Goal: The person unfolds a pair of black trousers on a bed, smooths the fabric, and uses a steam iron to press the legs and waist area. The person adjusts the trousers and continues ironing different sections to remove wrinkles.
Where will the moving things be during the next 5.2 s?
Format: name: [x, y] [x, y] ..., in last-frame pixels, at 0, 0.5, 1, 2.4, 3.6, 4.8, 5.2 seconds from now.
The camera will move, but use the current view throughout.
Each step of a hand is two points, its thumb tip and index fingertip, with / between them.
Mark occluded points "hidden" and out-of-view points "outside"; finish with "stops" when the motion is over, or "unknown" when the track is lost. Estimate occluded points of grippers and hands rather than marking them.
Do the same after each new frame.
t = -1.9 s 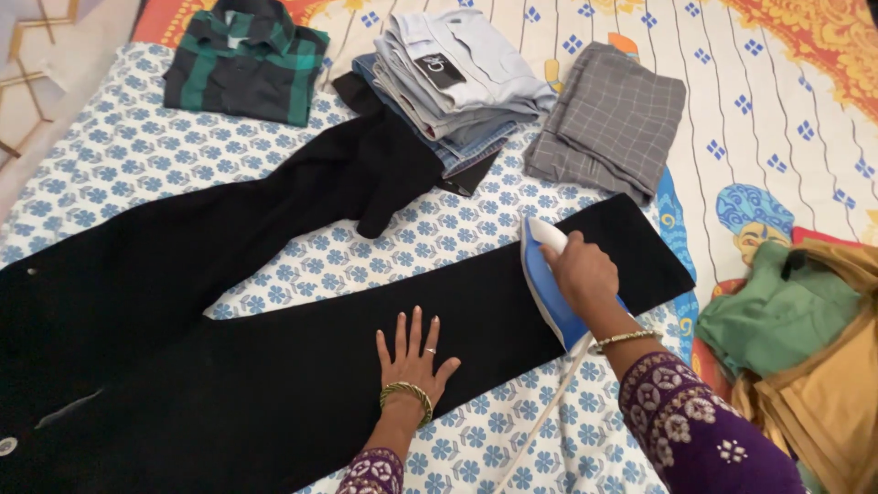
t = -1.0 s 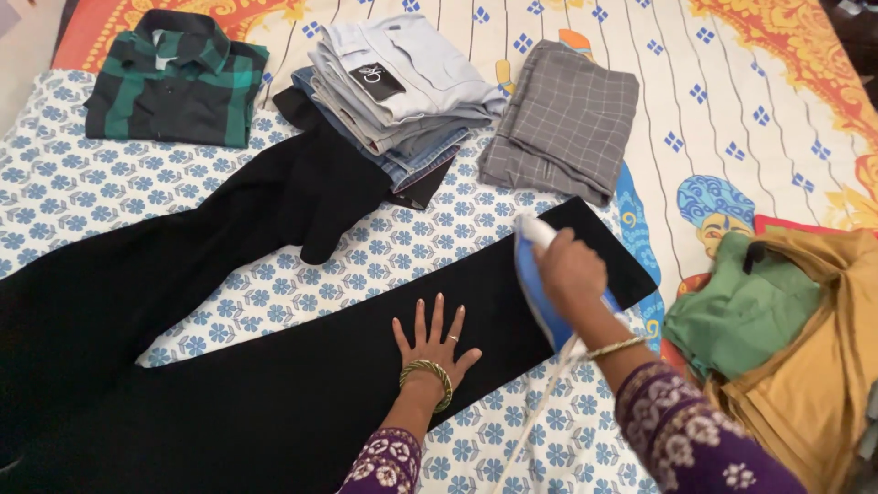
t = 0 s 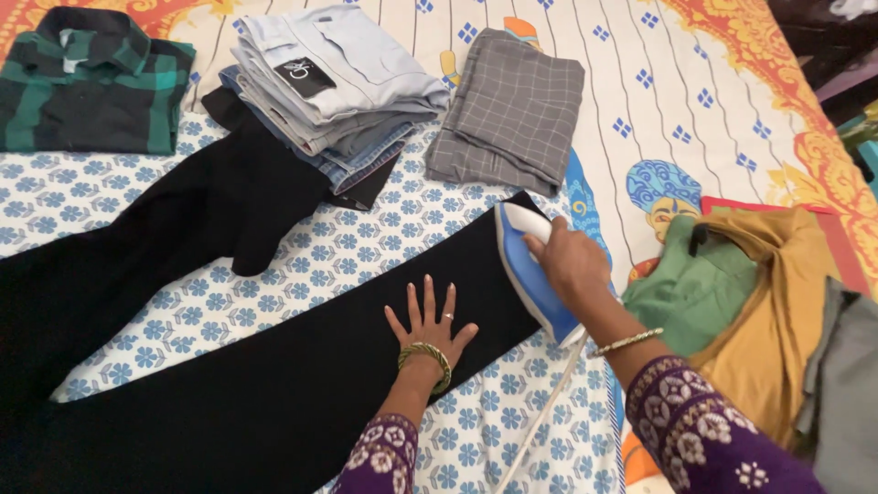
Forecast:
blue and white steam iron: [540, 272] [563, 266] [579, 266] [358, 434] outside outside outside
left hand: [475, 324]/[451, 286] [474, 322]/[449, 286] [473, 349]/[450, 306] outside/[152, 462] outside outside outside
right hand: [525, 238]/[558, 235] [552, 228]/[575, 232] [566, 230]/[591, 223] [329, 456]/[343, 403] outside outside outside

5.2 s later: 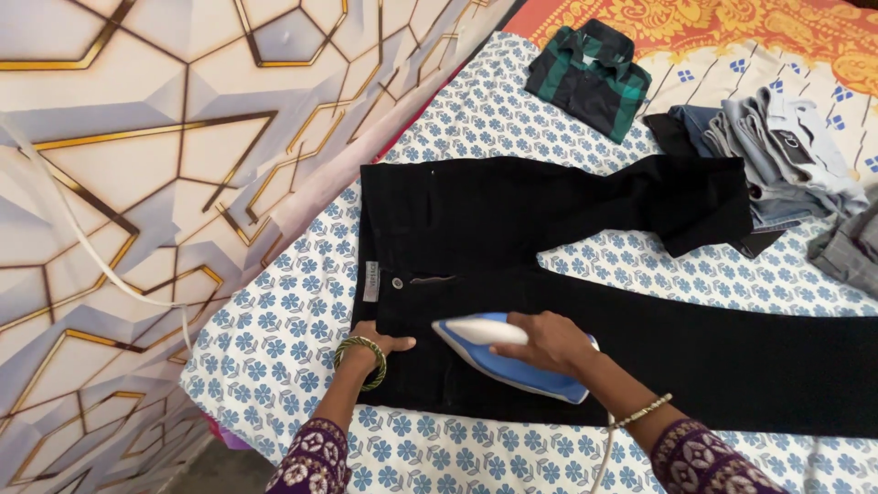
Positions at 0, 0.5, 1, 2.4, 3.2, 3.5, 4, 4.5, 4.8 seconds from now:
blue and white steam iron: [516, 354] [493, 356] [469, 366] [566, 430] outside outside outside outside outside
left hand: [413, 346]/[396, 333] [402, 338]/[382, 333] [381, 328]/[366, 330] [488, 334]/[475, 319] outside outside [641, 470]/[642, 419] [420, 406]/[465, 364] [397, 404]/[447, 360]
right hand: [492, 349]/[507, 324] [469, 352]/[484, 328] [448, 380]/[459, 352] [543, 436]/[554, 411] outside outside outside [627, 424]/[611, 377] [643, 426]/[629, 387]

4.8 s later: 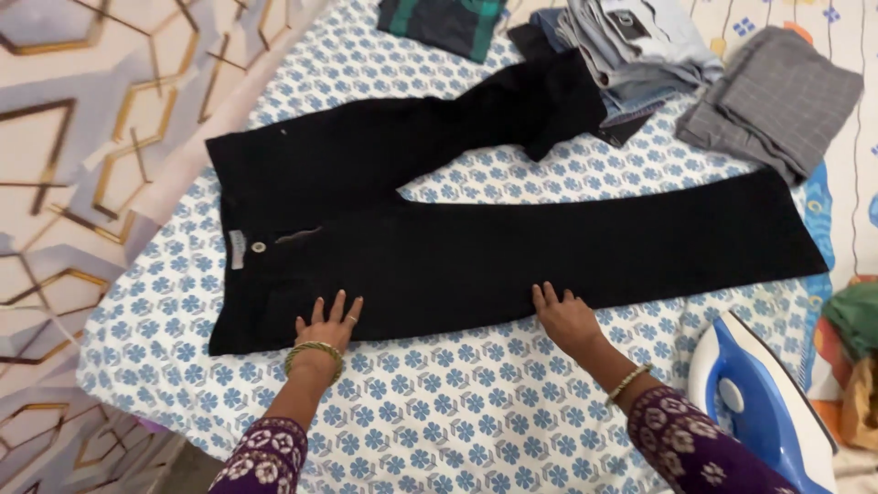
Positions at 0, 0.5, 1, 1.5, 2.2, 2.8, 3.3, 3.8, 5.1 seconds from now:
black trousers: [405, 231] [403, 263] [435, 269] [426, 259] [427, 274] [421, 325] [428, 347] [414, 332] [397, 278]
left hand: [311, 352]/[357, 301] [336, 376]/[355, 336] [426, 280]/[428, 239] [413, 227]/[394, 210] [404, 250]/[403, 212] [396, 325]/[416, 276] [396, 376]/[409, 325] [383, 331]/[395, 312] [314, 131]/[289, 122]
right hand: [551, 316]/[535, 285] [558, 323]/[547, 319] [612, 263]/[588, 227] [560, 179]/[586, 170] [627, 245]/[610, 228] [761, 268]/[741, 260] [749, 269]/[736, 250] [753, 230]/[766, 214] [799, 142]/[826, 136]

